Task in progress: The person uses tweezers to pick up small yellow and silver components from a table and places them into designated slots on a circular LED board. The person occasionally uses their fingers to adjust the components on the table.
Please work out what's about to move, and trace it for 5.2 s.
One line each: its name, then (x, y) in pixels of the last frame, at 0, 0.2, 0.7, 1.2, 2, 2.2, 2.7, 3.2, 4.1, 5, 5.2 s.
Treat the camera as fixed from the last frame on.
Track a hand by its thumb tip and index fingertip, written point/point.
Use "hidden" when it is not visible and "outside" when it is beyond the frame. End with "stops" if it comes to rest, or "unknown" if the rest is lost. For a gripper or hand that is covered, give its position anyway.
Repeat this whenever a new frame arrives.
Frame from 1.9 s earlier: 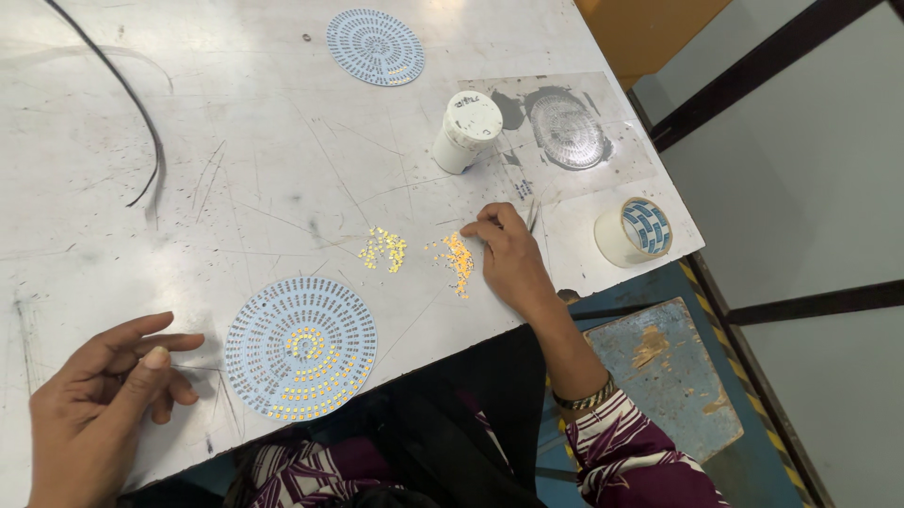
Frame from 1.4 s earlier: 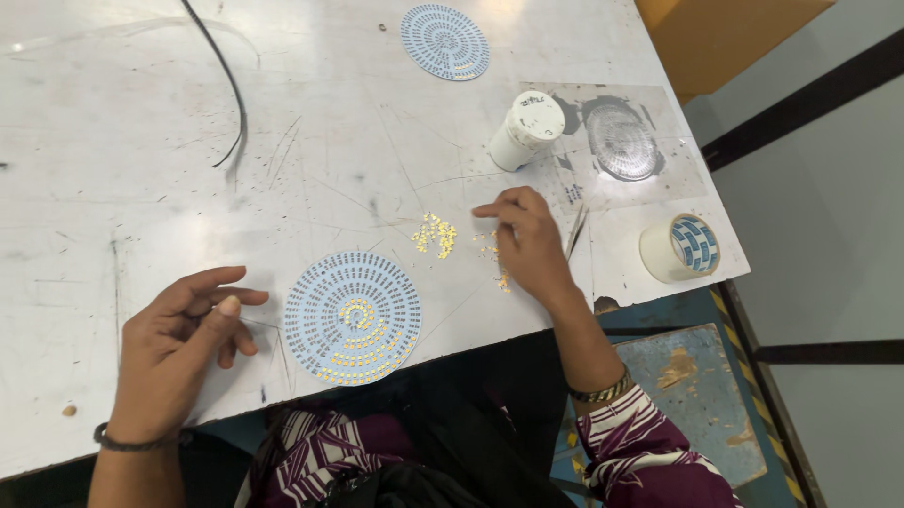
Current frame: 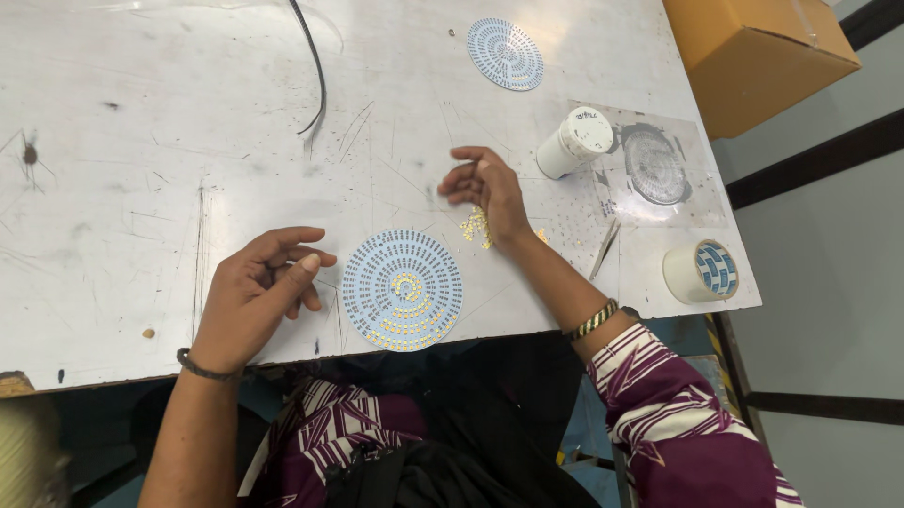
round blue LED board partly filled with yellow chips: (403, 289) (403, 289) (403, 289) (403, 289) (399, 260) (395, 244) (399, 261) stops
metal tweezers: (605, 248) (605, 248) (605, 248) (605, 248) (605, 248) (605, 248) (605, 248) (608, 243) (532, 335) (520, 344) (538, 334)
pile of small yellow LED chips: (476, 226) (476, 238) (481, 245) stops
left hand: (313, 263)/(319, 236) (312, 264)/(318, 237) (309, 262)/(314, 236) (302, 240)/(307, 220) (354, 152)/(368, 163) (346, 141)/(361, 150) (352, 153)/(376, 171) (376, 163)/(393, 175) (381, 183)/(404, 185) (362, 174)/(379, 178) (366, 177)/(387, 181)
right hand: (485, 162)/(457, 156) (476, 182)/(444, 194) (549, 191)/(513, 192) (552, 179)/(502, 195) (554, 277)/(524, 244) (548, 268)/(515, 234) (590, 262)/(587, 245) (620, 250)/(605, 235) (519, 312)/(520, 298) (507, 317)/(508, 305) (522, 302)/(522, 295)

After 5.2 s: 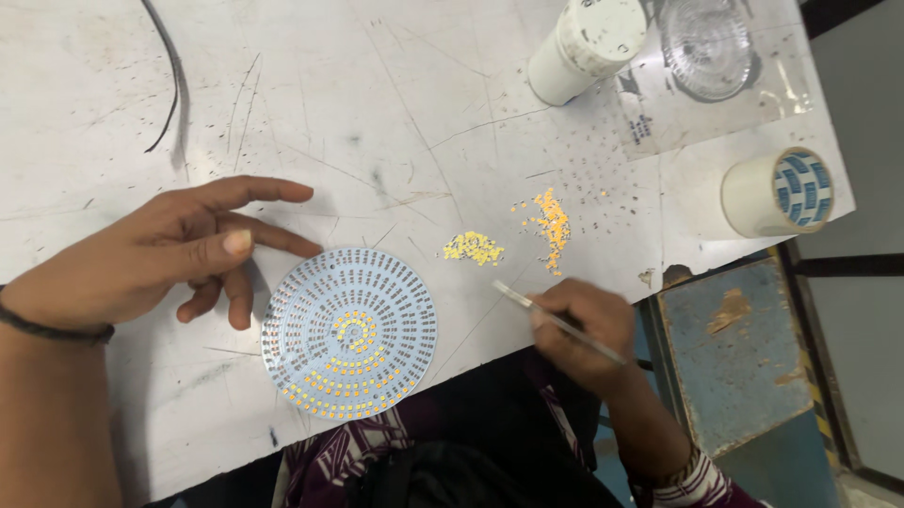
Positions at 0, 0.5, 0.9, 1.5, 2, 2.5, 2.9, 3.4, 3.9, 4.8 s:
metal tweezers: (559, 322) (563, 305) (532, 327) (459, 380) (530, 316) (549, 322) (524, 344) (506, 359) (465, 371) (518, 330)
left hand: (251, 235)/(303, 194) (254, 245)/(307, 200) (265, 249)/(314, 202) (280, 251)/(318, 200) (277, 250)/(329, 197) (278, 258)/(322, 212) (282, 264)/(326, 215) stops
right hand: (533, 310)/(533, 297) (541, 300)/(541, 281) (505, 321)/(508, 310) (436, 370)/(434, 353) (506, 300)/(509, 289) (524, 308)/(527, 299) (502, 332)/(505, 318) (478, 360)/(476, 343) (440, 377)/(436, 354) (499, 328)/(497, 309)

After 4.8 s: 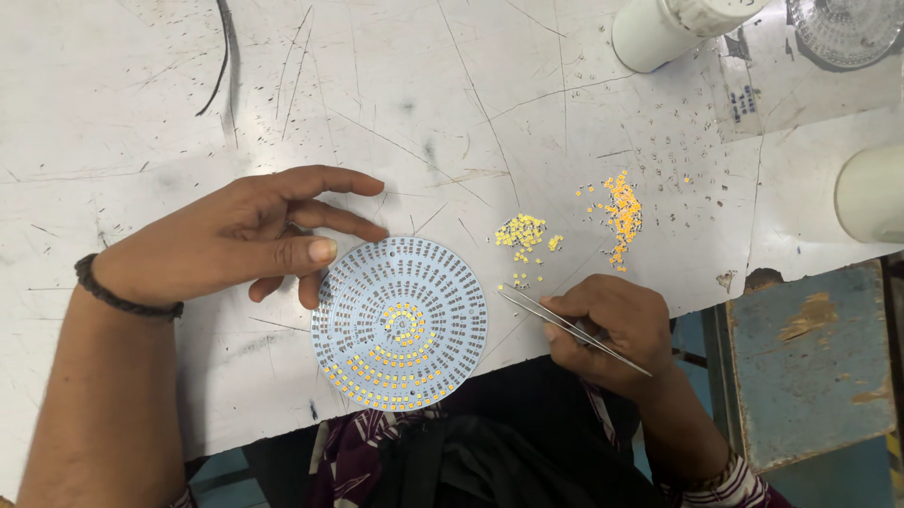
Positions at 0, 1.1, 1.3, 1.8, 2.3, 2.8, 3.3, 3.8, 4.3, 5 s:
metal tweezers: (575, 330) (517, 349) (517, 350) (595, 324) (596, 330) (591, 326) (533, 337) (518, 325) (582, 312) (614, 309)
right hand: (553, 325)/(553, 304) (493, 354)/(479, 331) (495, 353)/(486, 332) (571, 319)/(573, 298) (567, 327)/(570, 306) (563, 326)/(567, 305) (514, 347)/(501, 326) (493, 337)/(481, 320) (549, 318)/(543, 297) (587, 308)/(588, 286)

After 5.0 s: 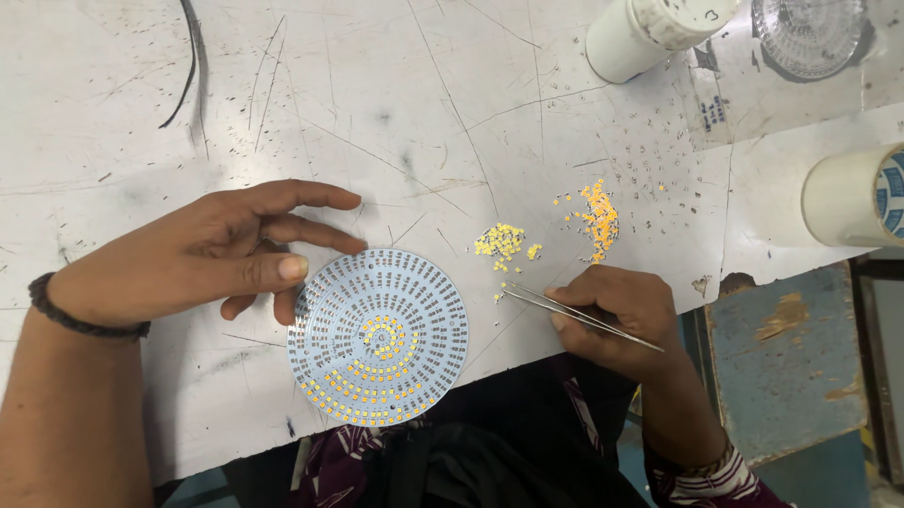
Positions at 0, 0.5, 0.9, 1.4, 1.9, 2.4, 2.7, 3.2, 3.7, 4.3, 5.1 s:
round blue LED board partly filled with yellow chips: (377, 337) (377, 337) (377, 337) (377, 337) (377, 337) (364, 331) (358, 287) (342, 283) stops
metal tweezers: (583, 317) (580, 317) (527, 373) (530, 383) (518, 400) (540, 357) (548, 303) (487, 369) (467, 366) (582, 333) (574, 350)
left hand: (305, 263)/(349, 201) (304, 270)/(351, 202) (284, 271)/(327, 205) (286, 266)/(328, 196) (277, 265)/(323, 196) (228, 244)/(292, 187) (197, 207)/(259, 158) (154, 176)/(234, 116) (175, 187)/(261, 132) (204, 181)/(274, 136) (181, 188)/(245, 137)
right hand: (558, 317)/(558, 296) (559, 317)/(557, 294) (506, 360)/(508, 347) (506, 371)/(505, 359) (497, 386)/(495, 376) (551, 360)/(551, 376) (546, 301)/(553, 324) (462, 353)/(466, 342) (441, 350)/(450, 337) (558, 314)/(562, 306) (549, 332)/(555, 322)

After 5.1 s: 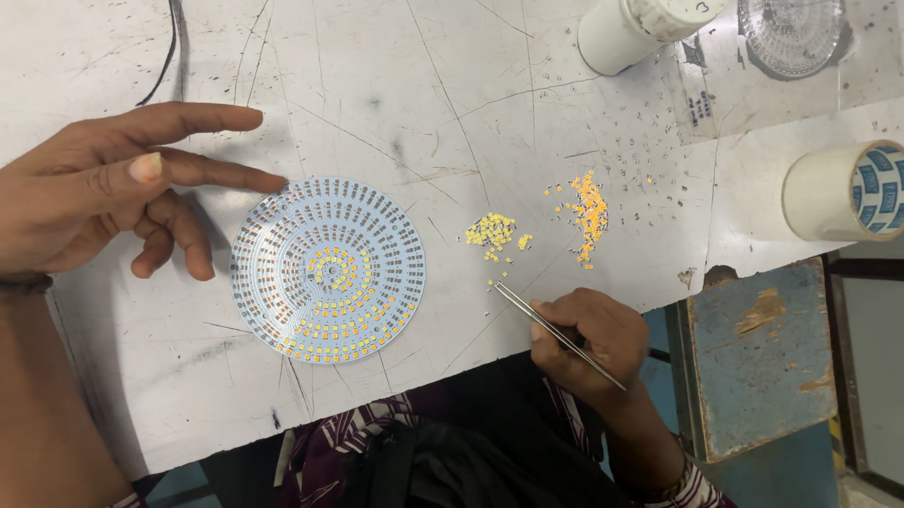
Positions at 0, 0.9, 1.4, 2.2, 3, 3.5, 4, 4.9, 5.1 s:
metal tweezers: (561, 336) (453, 339) (478, 340) (575, 322) (550, 323) (472, 329) (500, 326) (578, 305) (581, 304)
left hand: (169, 160)/(236, 117) (185, 161)/(242, 111) (180, 166)/(242, 115) (191, 166)/(244, 115) (202, 162)/(264, 114) (196, 165)/(254, 113) (202, 162)/(259, 117) (203, 162)/(251, 114) (211, 164)/(265, 118)
right hand: (536, 319)/(543, 308) (424, 330)/(430, 314) (454, 330)/(460, 313) (550, 310)/(555, 293) (522, 310)/(525, 296) (439, 320)/(439, 300) (476, 322)/(477, 299) (555, 290)/(562, 277) (558, 292)/(563, 278)

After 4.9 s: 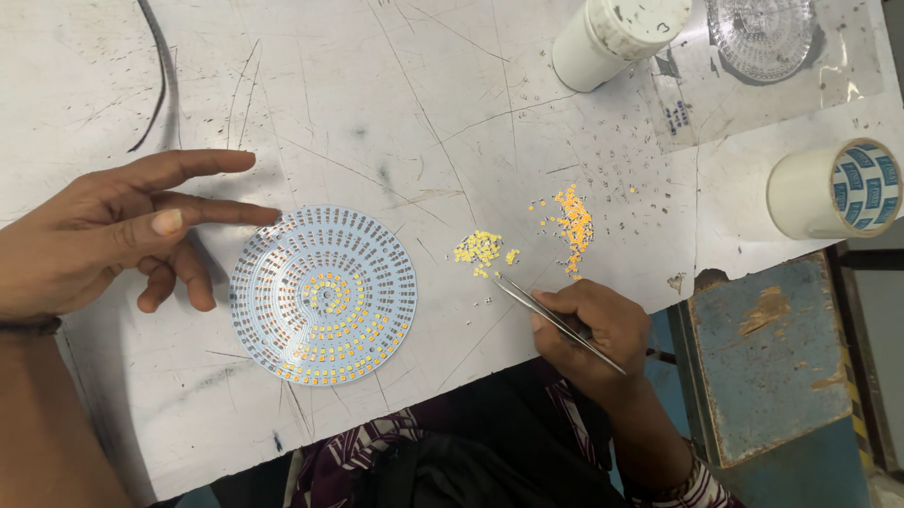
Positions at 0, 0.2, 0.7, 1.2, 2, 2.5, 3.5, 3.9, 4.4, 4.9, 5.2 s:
metal tweezers: (561, 325) (563, 323) (463, 324) (459, 321) (560, 311) (554, 319) (440, 406) (442, 401) (535, 336) stops
left hand: (185, 213)/(233, 160) (190, 216)/(244, 164) (180, 217)/(233, 158) (177, 219)/(232, 158) (193, 212)/(245, 163) (193, 215)/(236, 163) (188, 223)/(235, 166) (180, 223)/(231, 164) (204, 211)/(250, 162) (196, 213)/(243, 168) (198, 215)/(252, 162)
right hand: (537, 311)/(544, 297) (541, 312)/(545, 298) (439, 331)/(435, 308) (436, 327)/(431, 307) (536, 307)/(538, 289) (529, 317)/(532, 295) (415, 384)/(425, 379) (419, 383)/(427, 374) (513, 320)/(522, 308) (509, 323)/(516, 310) (506, 327)/(510, 313)

